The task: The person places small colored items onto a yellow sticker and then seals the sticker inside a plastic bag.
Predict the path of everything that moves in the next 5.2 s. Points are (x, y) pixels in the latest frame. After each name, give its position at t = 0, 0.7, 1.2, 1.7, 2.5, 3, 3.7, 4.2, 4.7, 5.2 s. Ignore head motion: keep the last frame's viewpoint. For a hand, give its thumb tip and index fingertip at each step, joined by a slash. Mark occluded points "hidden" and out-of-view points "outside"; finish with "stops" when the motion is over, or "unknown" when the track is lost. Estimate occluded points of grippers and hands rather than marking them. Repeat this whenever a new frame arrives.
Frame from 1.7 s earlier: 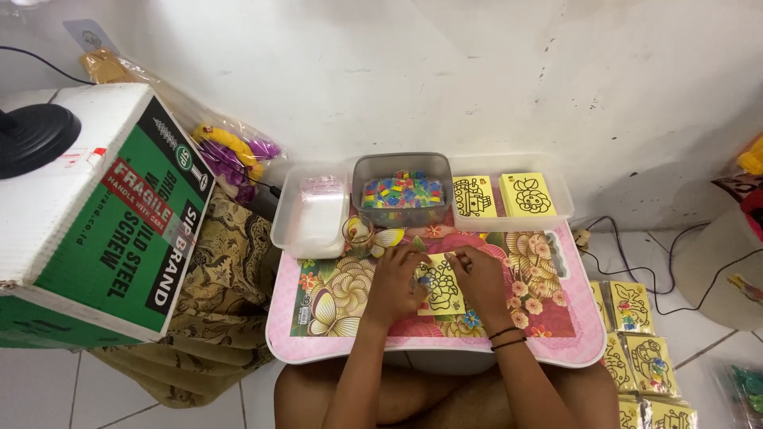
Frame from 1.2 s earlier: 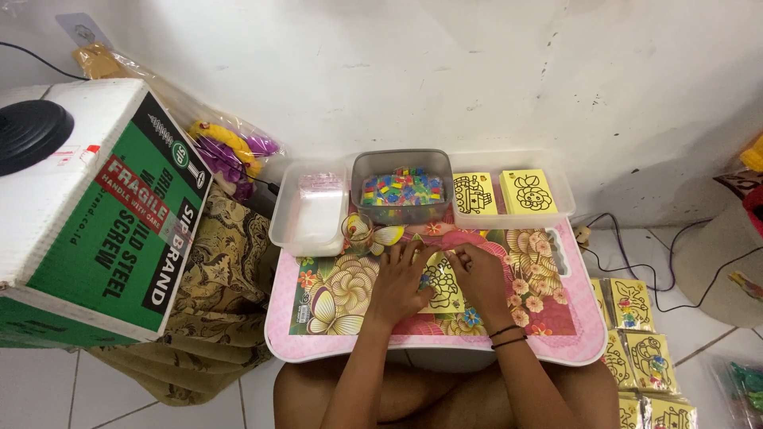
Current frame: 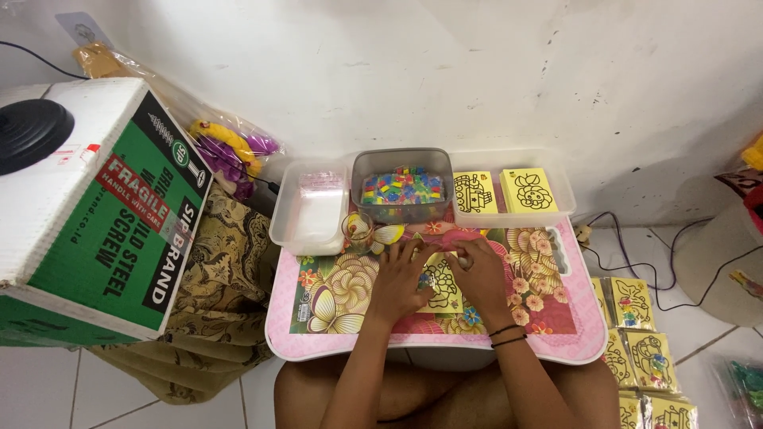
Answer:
left hand: (427, 291)/(439, 247) (427, 280)/(435, 245) (436, 288)/(435, 249) (442, 283)/(435, 247) (446, 284)/(435, 248) (445, 284)/(435, 249) (436, 274)/(435, 250) (430, 269)/(433, 262) (420, 265)/(426, 256) (419, 267)/(423, 258)
right hand: (448, 255)/(451, 247) (451, 261)/(450, 259) (449, 264)/(450, 260) (449, 263)/(450, 260) (467, 309)/(448, 259) (455, 311)/(443, 261) (452, 297)/(446, 260) (439, 285)/(437, 260) (446, 281)/(446, 254) (460, 274)/(474, 236)

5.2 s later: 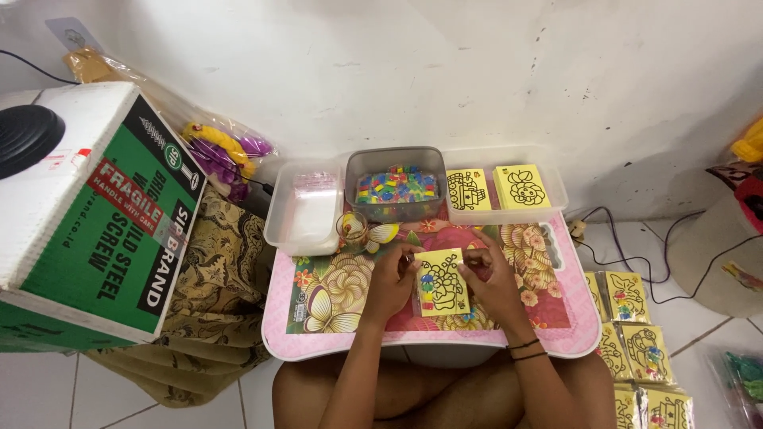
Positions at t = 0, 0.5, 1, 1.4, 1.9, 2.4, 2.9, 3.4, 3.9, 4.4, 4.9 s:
yellow picture card packet with colored pieces: (442, 282) (451, 278) (487, 267) (586, 285) (722, 334) (743, 384) (652, 400) (637, 395) (631, 391) (643, 404) (643, 404)
left hand: (417, 262)/(421, 252) (418, 257)/(425, 259) (420, 259)/(423, 270) (421, 259)/(423, 270) (422, 262)/(423, 265) (422, 262)/(422, 266) (422, 261)/(423, 264) (425, 261)/(425, 265) (423, 260)/(423, 264) (426, 259)/(427, 264) (430, 264)/(430, 266)
right hand: (458, 268)/(472, 231) (470, 261)/(486, 228) (509, 253)/(524, 236) (612, 282)/(622, 272) (752, 346)/outside (759, 383)/outside (656, 395)/(655, 387) (608, 399)/(623, 383) (600, 396)/(612, 376) (647, 377)/(656, 363) (637, 284)/(638, 269)

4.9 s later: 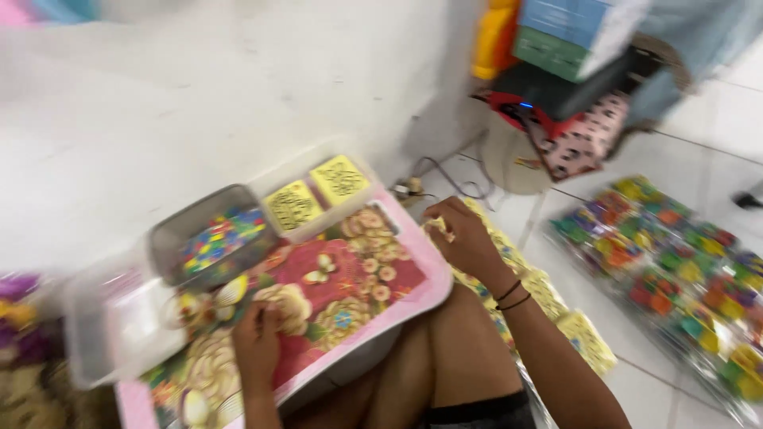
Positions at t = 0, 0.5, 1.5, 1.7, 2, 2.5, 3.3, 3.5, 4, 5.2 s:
clear plastic bag: hidden hidden hidden hidden (149, 312) (149, 316) (221, 275) (280, 276) (268, 283) (261, 281)
left hand: (273, 309)/(277, 310) (259, 309)/(268, 313) (123, 327)/(129, 326) (157, 336)/(142, 340) (173, 343)/(147, 348) (169, 339)/(160, 334) (215, 307)/(215, 302) (274, 321)/(272, 311) (262, 316)/(254, 291) (240, 300)/(248, 309)
right hand: (433, 231)/(427, 219) (272, 298)/(284, 293) (283, 282)/(299, 285) (285, 282)/(304, 284) (287, 279)/(304, 282) (284, 280)/(305, 285) (308, 242)/(312, 260) (307, 239)/(296, 263) (289, 254)/(288, 250) (285, 250)/(288, 253)

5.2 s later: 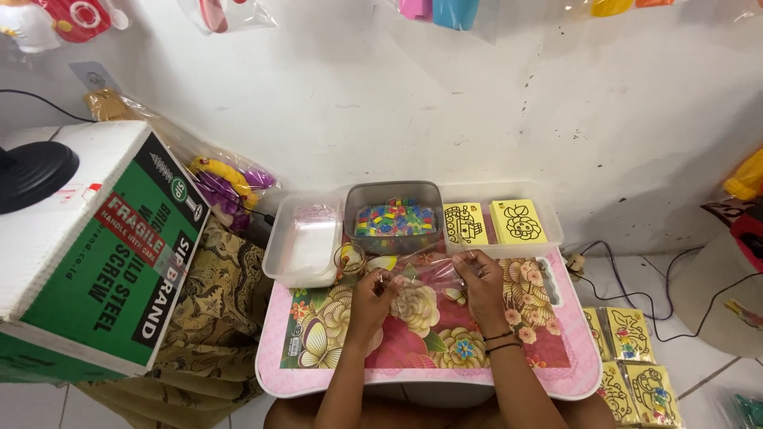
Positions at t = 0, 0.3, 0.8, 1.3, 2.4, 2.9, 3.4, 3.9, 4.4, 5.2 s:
right hand: (454, 257)/(455, 261) (456, 259)/(458, 261) (469, 258)/(464, 266) (463, 263)/(452, 270) (465, 259)/(451, 271) (461, 269)/(453, 273) (470, 266)/(458, 255) (503, 258)/(498, 252) (496, 225)/(498, 232) (479, 235)/(486, 219)

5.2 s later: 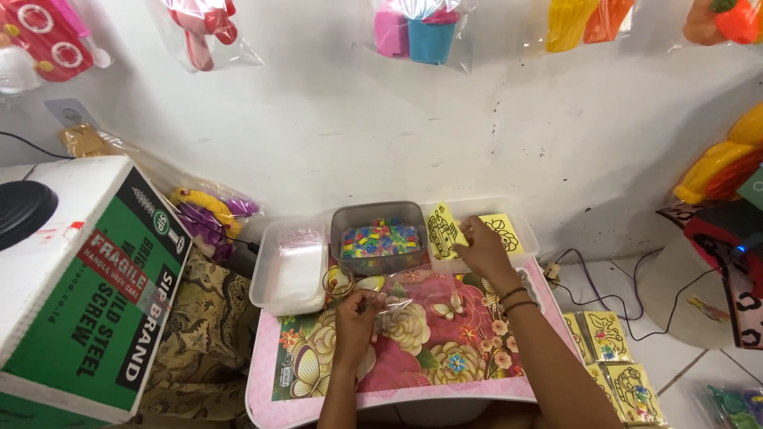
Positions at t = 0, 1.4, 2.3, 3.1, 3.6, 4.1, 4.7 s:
clear plastic bag: (414, 293) (418, 300) (419, 299) (422, 308) (422, 305) (421, 309) (416, 310)
yellow sticker card with tank drawing: (447, 231) (474, 294) (470, 297) (446, 303) (425, 307) (416, 312) (407, 312)
left hand: (381, 296)/(383, 302) (387, 302)/(390, 308) (389, 303)/(391, 309) (384, 301)/(396, 307) (395, 310)/(396, 313) stops
right hand: (456, 249)/(461, 233) (495, 285)/(495, 278) (491, 288)/(490, 280) (465, 298)/(463, 296) (462, 298)/(467, 276) (453, 306)/(462, 277) (455, 311)/(461, 277)

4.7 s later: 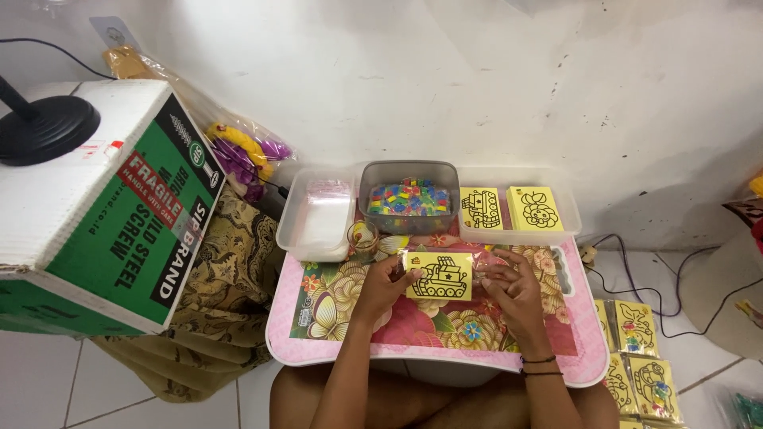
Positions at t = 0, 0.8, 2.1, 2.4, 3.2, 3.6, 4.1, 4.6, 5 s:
clear plastic bag: (446, 275) (442, 279) (447, 280) (449, 281) (451, 278) (451, 276) (450, 269) (448, 263) (449, 260)
left hand: (422, 270)/(421, 272) (416, 272)/(421, 262) (419, 274)/(420, 256) (418, 272)/(419, 254) (418, 268)/(419, 251) (417, 268)/(419, 250) (417, 266)/(418, 248) (413, 261)/(410, 247) (417, 263)/(419, 257)
right hand: (485, 282)/(497, 249) (490, 294)/(489, 250) (491, 289)/(494, 252) (493, 290)/(497, 252) (509, 278)/(518, 252) (511, 273)/(520, 252) (501, 271)/(518, 250) (534, 247)/(546, 236) (513, 207)/(504, 208)

